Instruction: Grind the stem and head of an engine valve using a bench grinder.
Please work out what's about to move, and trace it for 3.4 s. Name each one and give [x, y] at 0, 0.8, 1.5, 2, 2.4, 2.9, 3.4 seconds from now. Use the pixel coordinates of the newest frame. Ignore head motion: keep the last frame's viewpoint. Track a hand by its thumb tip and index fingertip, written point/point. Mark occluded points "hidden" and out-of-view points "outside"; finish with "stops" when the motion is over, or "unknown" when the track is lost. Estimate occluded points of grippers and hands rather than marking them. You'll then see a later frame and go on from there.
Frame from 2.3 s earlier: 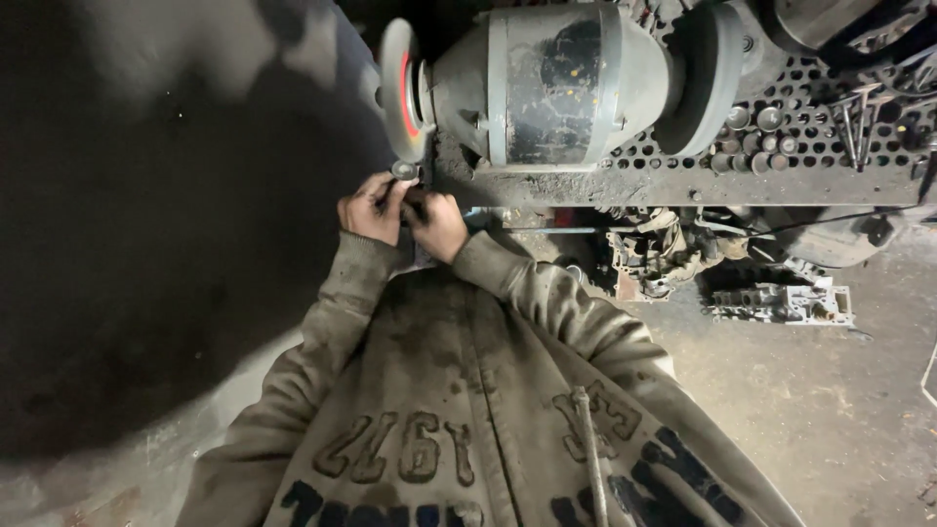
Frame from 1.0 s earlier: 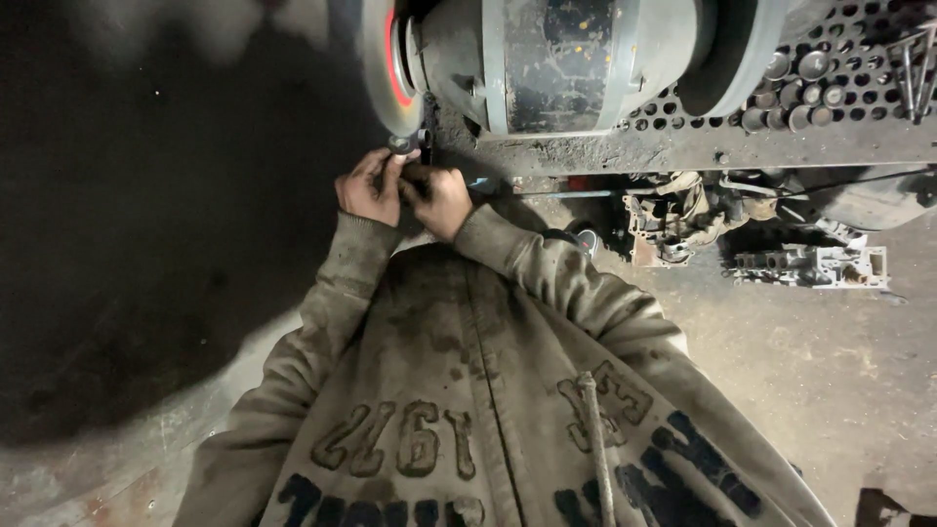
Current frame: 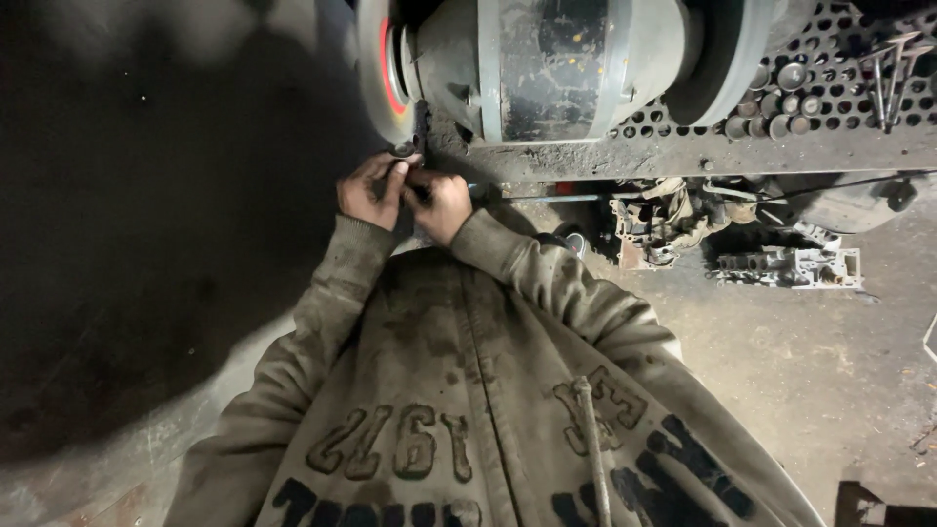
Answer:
metal engine valve: [404, 154] [404, 153] [408, 153] [411, 155] [440, 162] [698, 230] [825, 153]
left hand: [401, 165]/[408, 158] [400, 161]/[413, 157] [407, 159]/[413, 153] [412, 157]/[402, 156] [441, 177]/[441, 161] [610, 253]/[626, 228] [663, 246]/[673, 228]
right hand: [403, 192]/[404, 179] [405, 187]/[407, 177] [407, 182]/[409, 172] [408, 179]/[409, 175] [440, 177]/[448, 174] [689, 236]/[692, 219] [805, 144]/[821, 139]

